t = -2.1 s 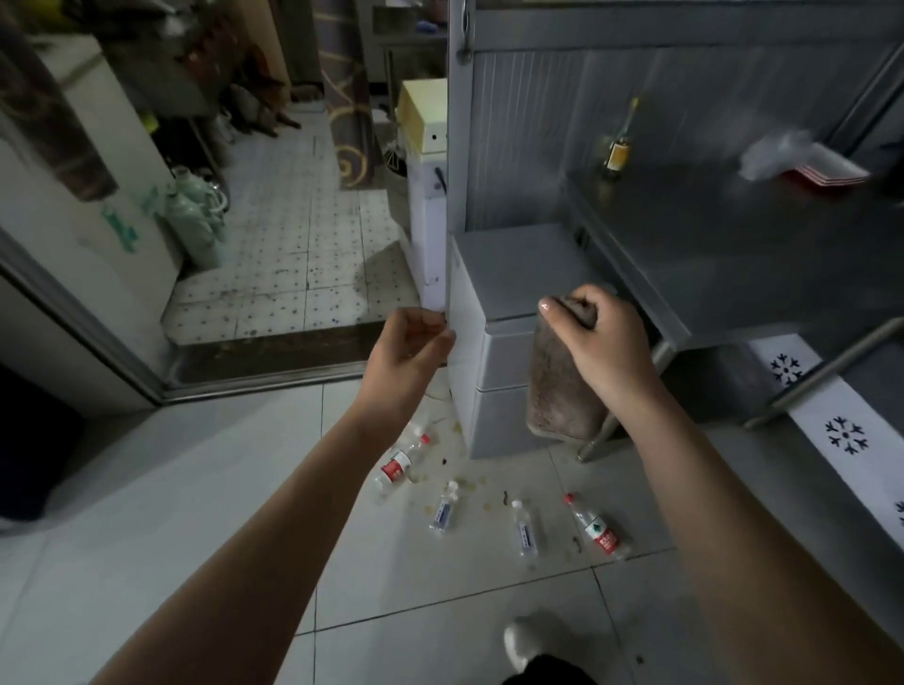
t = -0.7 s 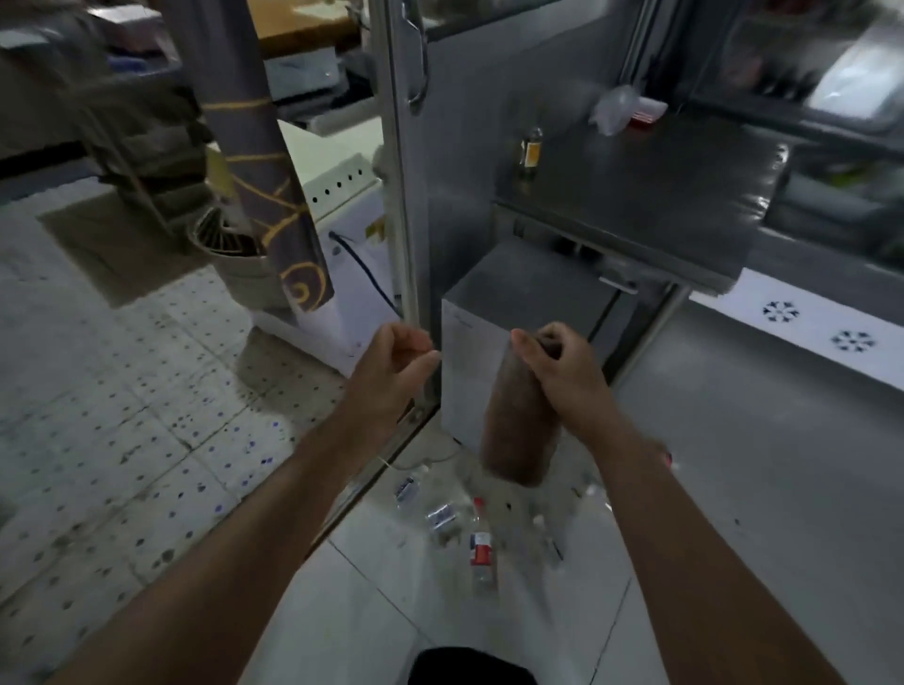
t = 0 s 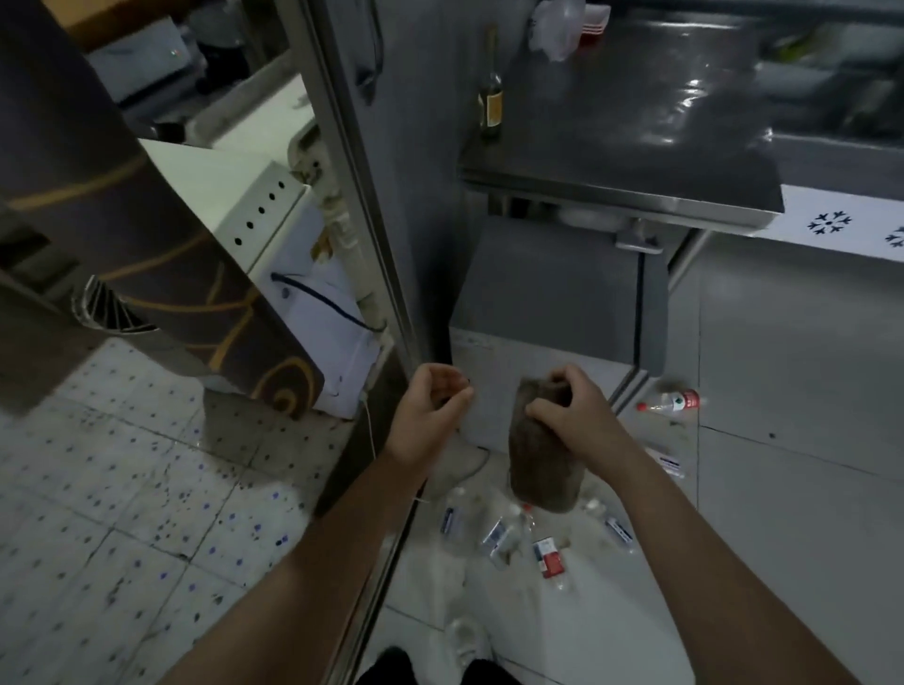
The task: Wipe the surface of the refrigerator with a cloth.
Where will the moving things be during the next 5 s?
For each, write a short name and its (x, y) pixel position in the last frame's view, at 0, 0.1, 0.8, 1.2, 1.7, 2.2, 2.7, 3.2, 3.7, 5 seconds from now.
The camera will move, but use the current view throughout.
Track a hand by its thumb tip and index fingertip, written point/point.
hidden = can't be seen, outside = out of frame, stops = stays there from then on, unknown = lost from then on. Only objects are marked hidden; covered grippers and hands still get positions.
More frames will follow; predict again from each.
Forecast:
brown-gray cloth: (542, 455) (527, 437) (473, 397) (463, 388) (468, 368) (480, 361) (473, 362) (492, 349) (495, 378) (540, 395)
left hand: (471, 388)/(463, 374) (466, 379)/(461, 365) (448, 367)/(445, 364) (459, 369)/(452, 368) (461, 359)/(452, 358) (456, 348)/(452, 352) (453, 348)/(453, 354) (463, 355)/(451, 353) (474, 360)/(460, 357) (531, 377)/(517, 369)
right hand: (525, 401)/(539, 385) (517, 390)/(527, 376) (479, 377)/(481, 368) (473, 367)/(470, 362) (489, 350)/(484, 352) (468, 355)/(470, 350) (462, 356)/(461, 347) (501, 338)/(513, 324) (501, 360)/(508, 348) (548, 378)/(557, 371)

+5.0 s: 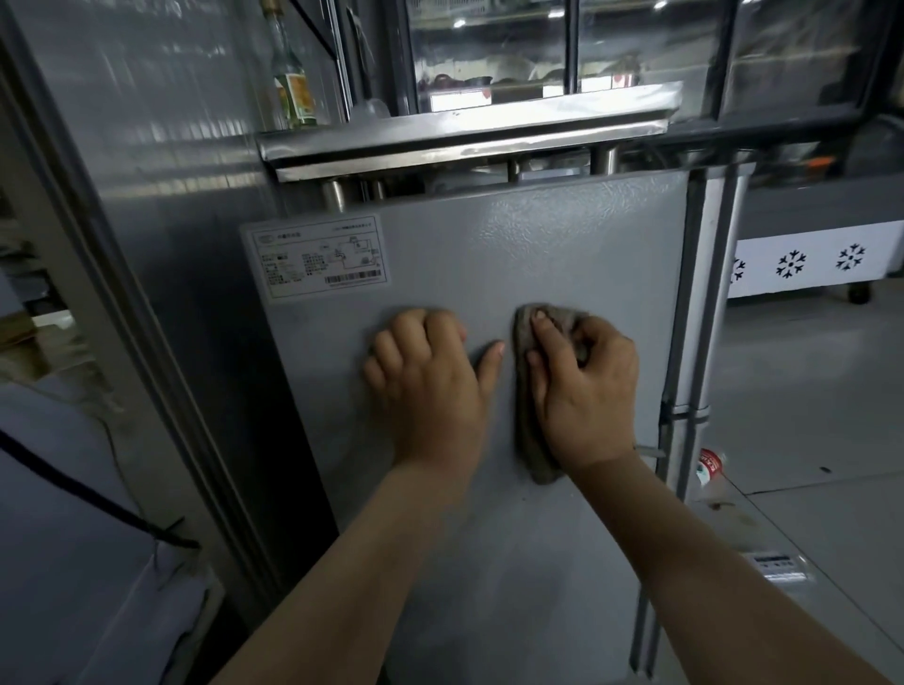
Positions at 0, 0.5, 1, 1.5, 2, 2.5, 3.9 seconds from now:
brown-gray cloth: (531, 395) (558, 313) (586, 325) (598, 387) (585, 390) (675, 260) (511, 437)
left hand: (494, 343)/(455, 342) (500, 343)/(457, 343) (501, 345)/(461, 345) (500, 346)/(459, 349) (502, 345)/(462, 349) (563, 335)/(529, 321) (404, 405)/(380, 410)
right hand: (530, 345)/(541, 306) (583, 245)/(601, 213) (622, 254)/(629, 227) (627, 326)/(641, 303) (603, 332)/(604, 308) (743, 168)/(729, 156) (530, 378)/(543, 339)

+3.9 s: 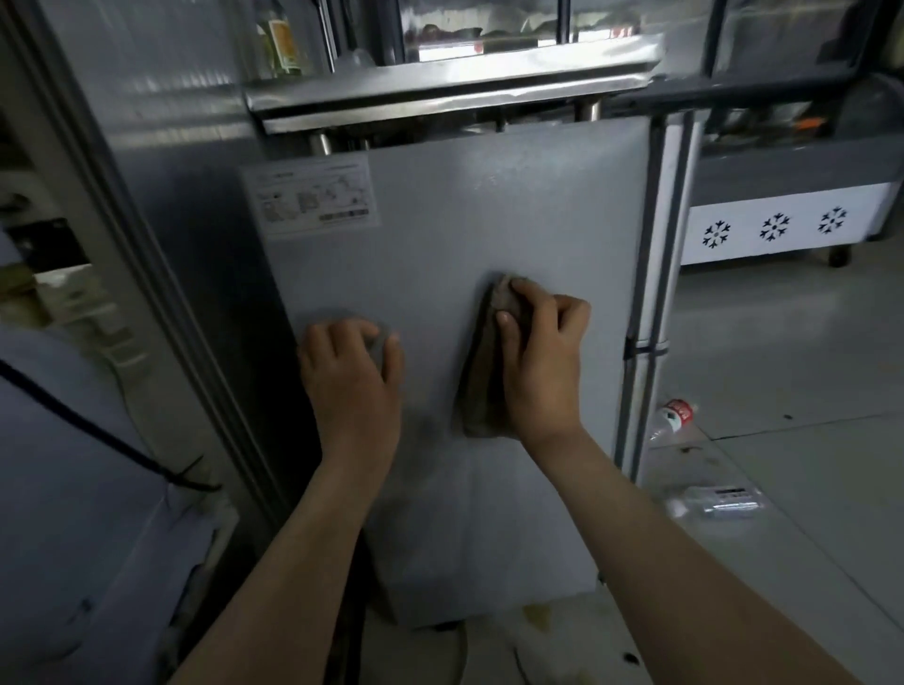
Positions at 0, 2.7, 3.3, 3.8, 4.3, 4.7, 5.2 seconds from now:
brown-gray cloth: (486, 364) (443, 476) (485, 484) (501, 456) (526, 425) (547, 449) (566, 456)
left hand: (390, 334)/(369, 341) (406, 432)/(375, 422) (416, 427)/(386, 422) (453, 433)/(420, 424) (470, 437)/(439, 428) stops
right hand: (503, 311)/(515, 277) (452, 443)/(467, 413) (491, 452)/(513, 429) (515, 420)/(543, 399) (544, 383)/(573, 363) (569, 410)/(591, 399) (590, 416)/(608, 406)

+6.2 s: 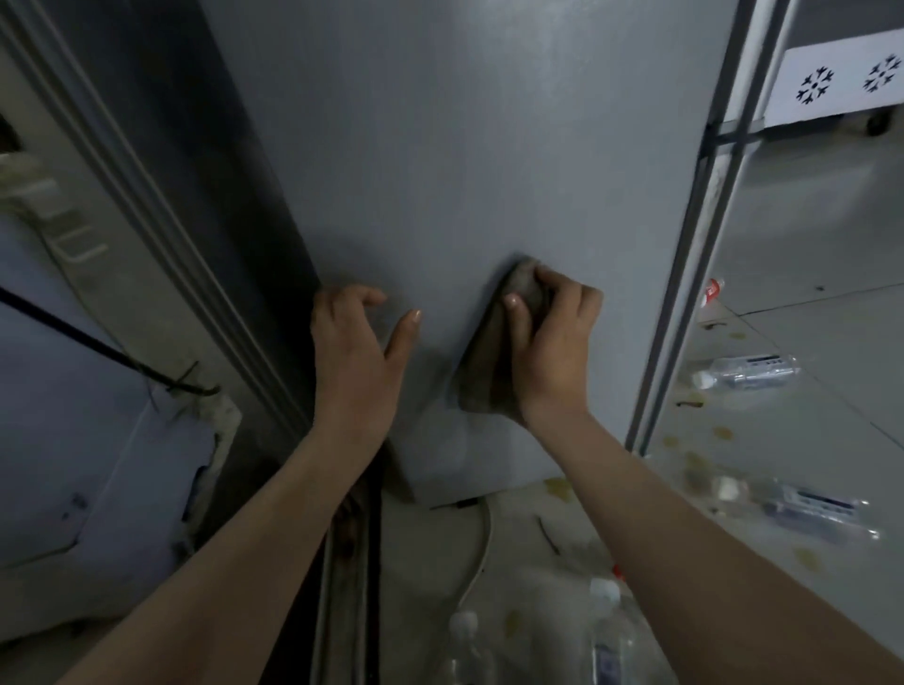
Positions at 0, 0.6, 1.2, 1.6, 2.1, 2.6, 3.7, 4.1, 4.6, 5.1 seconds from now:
brown-gray cloth: (493, 346) (404, 394) (423, 473) (429, 429) (448, 471) (461, 454) (482, 471) (504, 422) (518, 462) (540, 407)
left hand: (414, 312)/(383, 299) (386, 359)/(365, 339) (403, 420)/(395, 420) (408, 424)/(400, 424) (421, 434)/(406, 428) (427, 428)/(406, 429) (433, 422)/(416, 431) (457, 421)/(438, 425) (471, 412)/(447, 416) (490, 422)/(470, 418)
right hand: (511, 298)/(537, 274) (389, 390)/(416, 380) (425, 456)/(448, 449) (430, 400)/(453, 398) (449, 445)/(470, 439) (462, 426)/(489, 422) (488, 436)/(518, 434) (514, 383)/(544, 380) (525, 425)/(555, 425) (550, 370)/(579, 363)

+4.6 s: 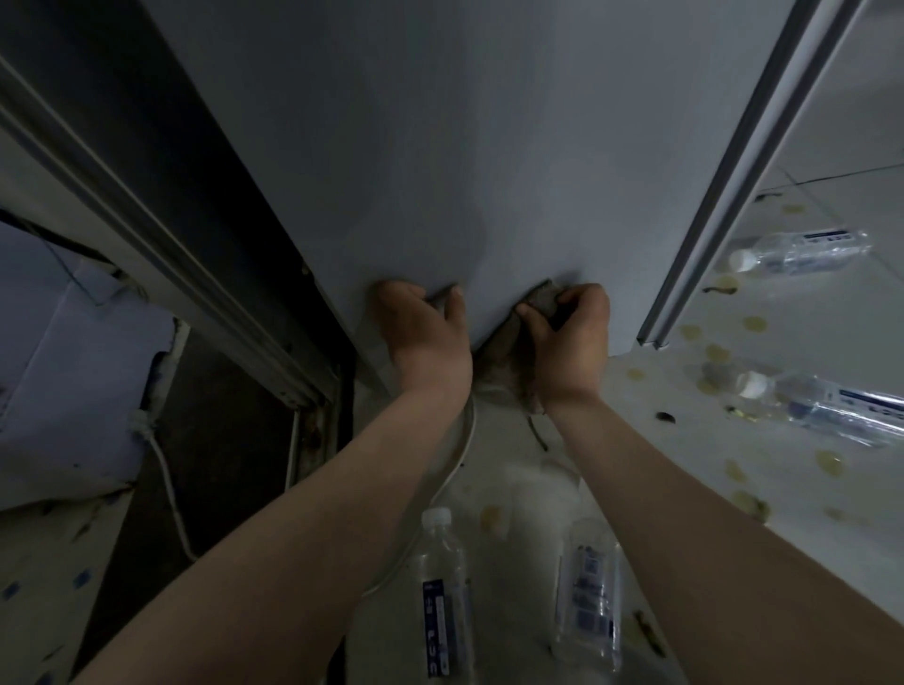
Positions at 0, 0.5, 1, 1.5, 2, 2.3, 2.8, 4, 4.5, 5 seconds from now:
brown-gray cloth: (510, 350) (542, 279) (560, 339) (592, 293) (619, 291) (622, 330) (708, 164) (823, 19) outside (721, 216)
left hand: (452, 286)/(420, 291) (475, 298)/(450, 294) (518, 304)/(491, 296) (521, 297)/(494, 293) (526, 292)/(501, 290) (526, 294)/(497, 292) (616, 169)/(584, 157) outside outside (698, 125)/(671, 103)
right hand: (522, 306)/(559, 305) (559, 226)/(601, 216) (568, 298)/(596, 288) (609, 247)/(646, 237) (640, 245)/(673, 234) (642, 279)/(673, 268) (757, 92)/(805, 66) outside outside (723, 208)/(750, 180)

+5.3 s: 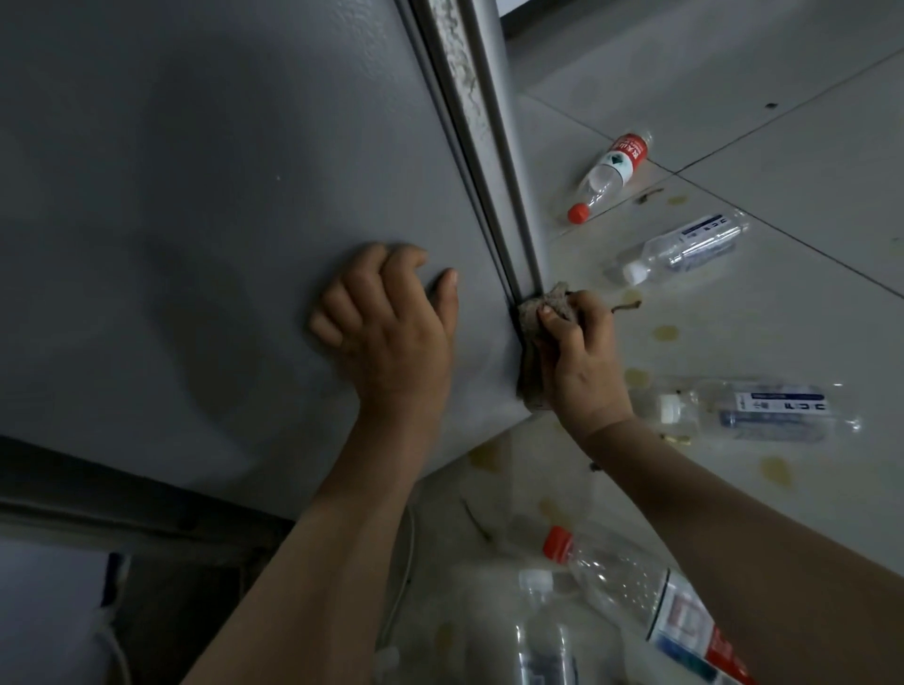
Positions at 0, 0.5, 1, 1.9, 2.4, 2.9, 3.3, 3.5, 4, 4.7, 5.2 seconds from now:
brown-gray cloth: (535, 342) (544, 367) (566, 374) hidden hidden hidden hidden hidden hidden hidden hidden
left hand: (445, 262)/(408, 257) (443, 272)/(412, 264) (418, 305)/(384, 274) unknown
right hand: (529, 333)/(524, 318) (523, 370)/(528, 346) (554, 332)/(585, 245) unknown

